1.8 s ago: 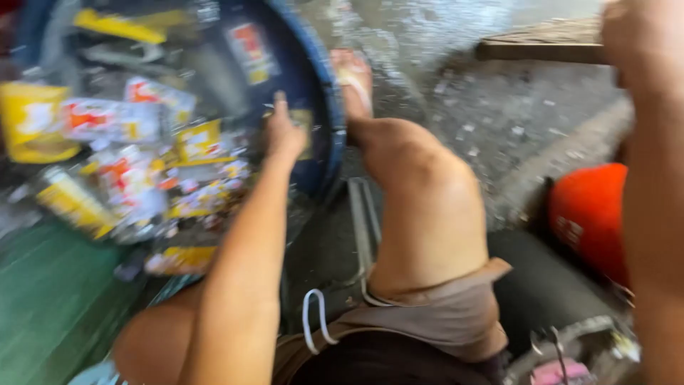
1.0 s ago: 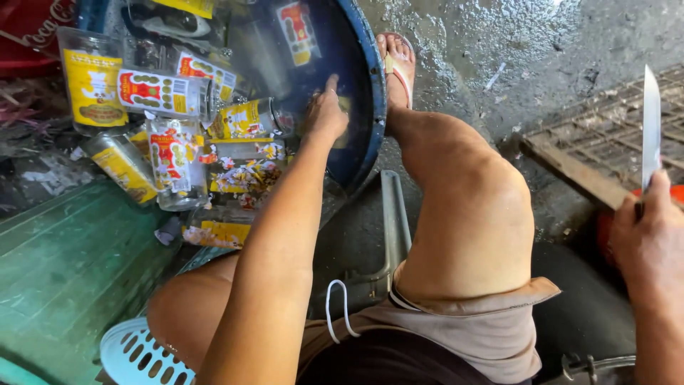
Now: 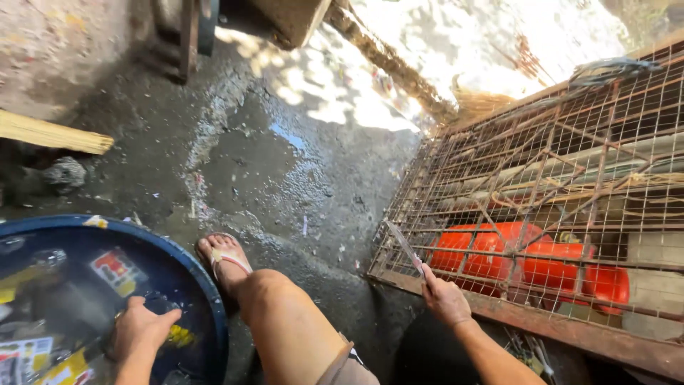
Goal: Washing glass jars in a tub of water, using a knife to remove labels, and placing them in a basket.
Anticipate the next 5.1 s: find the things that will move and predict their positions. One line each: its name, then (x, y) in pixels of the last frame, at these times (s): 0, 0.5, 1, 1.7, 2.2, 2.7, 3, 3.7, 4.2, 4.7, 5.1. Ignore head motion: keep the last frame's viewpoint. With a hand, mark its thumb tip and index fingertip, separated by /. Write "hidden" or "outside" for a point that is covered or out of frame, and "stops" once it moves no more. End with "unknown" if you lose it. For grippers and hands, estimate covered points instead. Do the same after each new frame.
kitchen knife: (410, 255) (408, 240) (413, 239) outside outside outside outside outside outside outside outside
glass jar with yellow label: (166, 324) (126, 373) outside outside outside outside outside outside outside outside outside
left hand: (178, 312)/(139, 302) (147, 364)/(86, 362) outside outside outside outside outside outside outside outside outside
right hand: (422, 286)/(422, 261) (422, 285)/(411, 266) (416, 260)/(415, 248) outside outside outside outside outside outside outside outside

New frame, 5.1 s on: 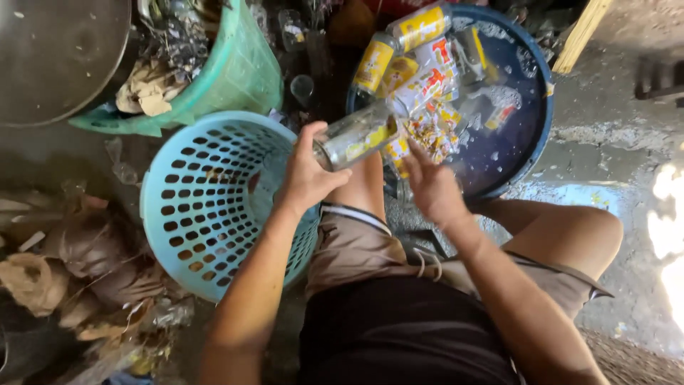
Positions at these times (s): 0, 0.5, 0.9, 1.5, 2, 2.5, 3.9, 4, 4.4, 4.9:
kitchen knife: (404, 139) (386, 146) (392, 140) (353, 158) (349, 157) hidden (429, 123) (408, 131) (351, 155) (392, 152)
left hand: (353, 174)/(324, 124) (350, 172)/(332, 136) (350, 172)/(326, 129) (350, 173)/(329, 127) (345, 176)/(331, 127) (342, 154)/(332, 117) (343, 167)/(321, 121) (341, 167)/(323, 120) (358, 167)/(329, 128) (359, 166)/(334, 123)
right hand: (401, 169)/(396, 174) (388, 178)/(387, 161) (400, 168)/(402, 158) (391, 185)/(394, 180) (399, 177)/(406, 186) (405, 171)/(407, 188) (400, 165)/(411, 182) (408, 162)/(412, 175) (392, 188)/(391, 171) (405, 177)/(410, 170)

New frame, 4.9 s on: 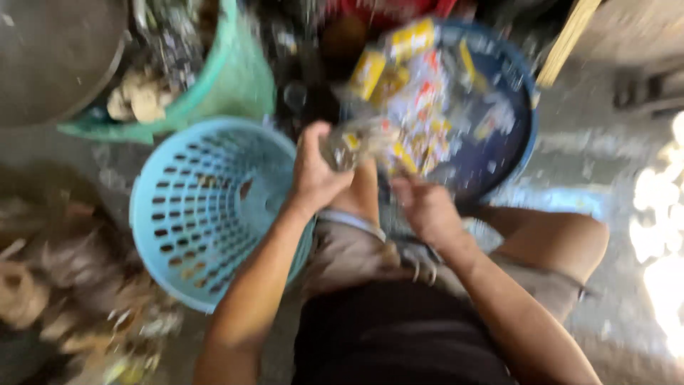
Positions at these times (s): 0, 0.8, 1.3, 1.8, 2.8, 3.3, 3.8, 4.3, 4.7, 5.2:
kitchen knife: (387, 152) (418, 130) (439, 138) (492, 167) (503, 142) (415, 137) (395, 132) (397, 136) (343, 159) (372, 138)
glass jar with yellow label: (359, 143) (369, 136) (395, 127) (480, 110) (469, 97) (377, 137) (359, 144) (358, 140) (357, 131) (383, 127)
left hand: (355, 166)/(329, 123) (350, 165)/(345, 131) (386, 153)/(369, 106) (464, 128)/(482, 93) (450, 113)/(456, 72) (368, 166)/(352, 117) (345, 171)/(318, 124) (348, 172)/(327, 125) (350, 167)/(328, 122) (367, 157)/(361, 110)
right hand: (400, 177)/(405, 170) (406, 178)/(409, 175) (428, 162)/(426, 160) (478, 170)/(469, 170) (493, 157)/(483, 160) (397, 176)/(394, 175) (387, 176)/(390, 183) (381, 196)/(385, 189) (381, 193)/(379, 184) (401, 168)/(405, 170)

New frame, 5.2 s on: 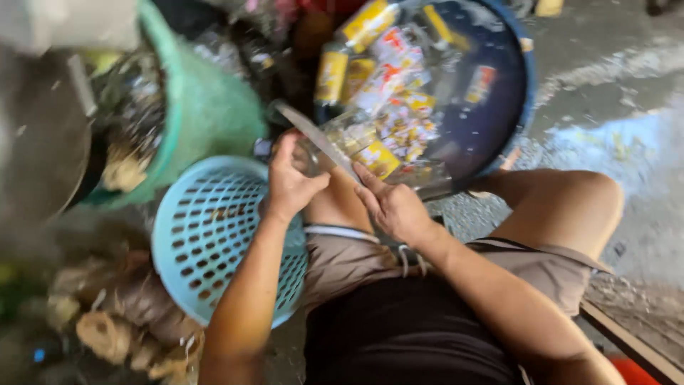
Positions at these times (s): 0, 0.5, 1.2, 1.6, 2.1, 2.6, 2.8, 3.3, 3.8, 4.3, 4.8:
kitchen knife: (333, 154) (474, 156) (455, 112) (467, 152) (455, 159) (458, 169) (484, 151) (569, 63) (635, 18) (629, 21) (620, 29)
glass jar with yellow label: (336, 143) (445, 83) (424, 86) (243, 185) (286, 241) (313, 231) (314, 230) hidden hidden hidden hidden
left hand: (329, 175)/(309, 133) (433, 100)/(448, 63) (402, 119)/(410, 71) (251, 214)/(208, 180) (290, 251)/(269, 252) (317, 239)/(296, 247) (328, 238)/(302, 241) (289, 173)/(279, 161) (481, 122)/(477, 126) (477, 109)/(476, 119) (482, 92)/(471, 107)
right hand: (368, 176)/(376, 175) (472, 162)/(459, 167) (441, 144)/(439, 130) (463, 169)/(463, 184) (464, 183)/(463, 195) (466, 192)/(461, 206) (486, 197)/(494, 181) (565, 67)/(557, 91) (630, 15)/(611, 42) (624, 22)/(604, 40) (618, 26)/(600, 46)

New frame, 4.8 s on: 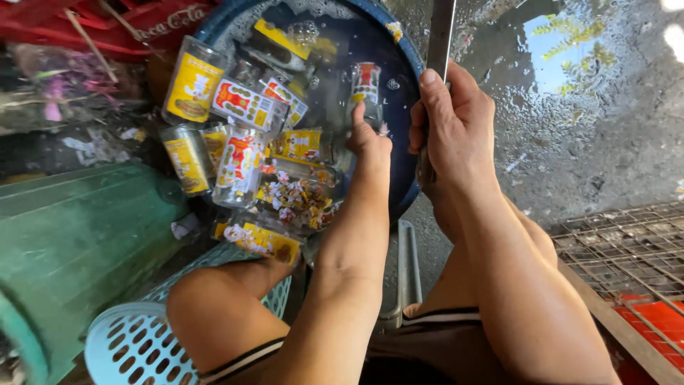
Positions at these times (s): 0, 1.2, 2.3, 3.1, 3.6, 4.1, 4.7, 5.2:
kitchen knife: (436, 66) (267, 246) (207, 280) (171, 313) (175, 318) (200, 294) (175, 286) (207, 281)
glass jar with red and white label: (366, 91) (181, 249) (157, 334) (170, 319) (170, 324) (180, 316) (173, 320) (171, 315)
left hand: (358, 102)/(358, 116) (177, 277)/(141, 248) (181, 357)/(118, 351) (187, 344)/(135, 325) (187, 349)/(130, 339) (195, 346)/(142, 324) (198, 348)/(143, 328) (189, 348)/(142, 321)
right hand: (428, 69)/(422, 92) (280, 258)/(294, 276) (232, 325)/(247, 305) (214, 320)/(204, 289) (222, 335)/(249, 323) (258, 306)/(263, 284) (211, 336)/(230, 312) (234, 322)/(250, 310)

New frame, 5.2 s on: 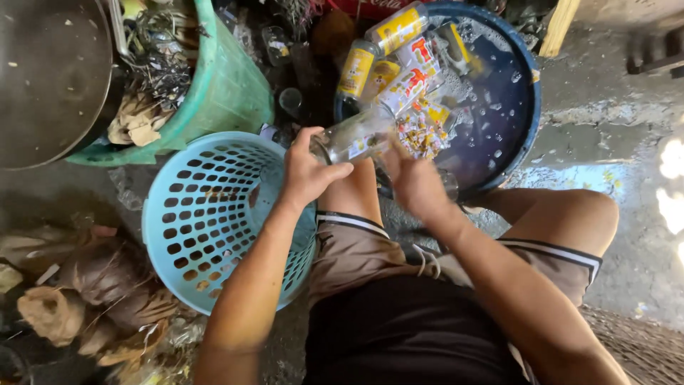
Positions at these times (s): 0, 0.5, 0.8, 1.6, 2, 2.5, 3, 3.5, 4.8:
kitchen knife: (383, 134) (368, 130) (339, 152) (395, 128) (387, 115) (476, 157) (490, 133) (412, 149) (363, 168)
glass jar with red and white label: (354, 137) (351, 132) (353, 130) (357, 132) (382, 116) (481, 104) (472, 95) (376, 125) (337, 135)
left hand: (349, 168)/(324, 131) (347, 164)/(321, 131) (346, 158)/(325, 133) (355, 154)/(333, 133) (384, 139)/(373, 109) (471, 108)/(483, 86) (459, 106)/(469, 82) (365, 156)/(349, 110) (333, 157)/(310, 135)
right hand: (379, 175)/(386, 178) (378, 164)/(379, 147) (370, 179)/(380, 190) (385, 165)/(391, 174) (404, 154)/(401, 154) (477, 166)/(464, 170) (487, 150)/(472, 160) (425, 178)/(423, 160) (381, 200)/(380, 181)

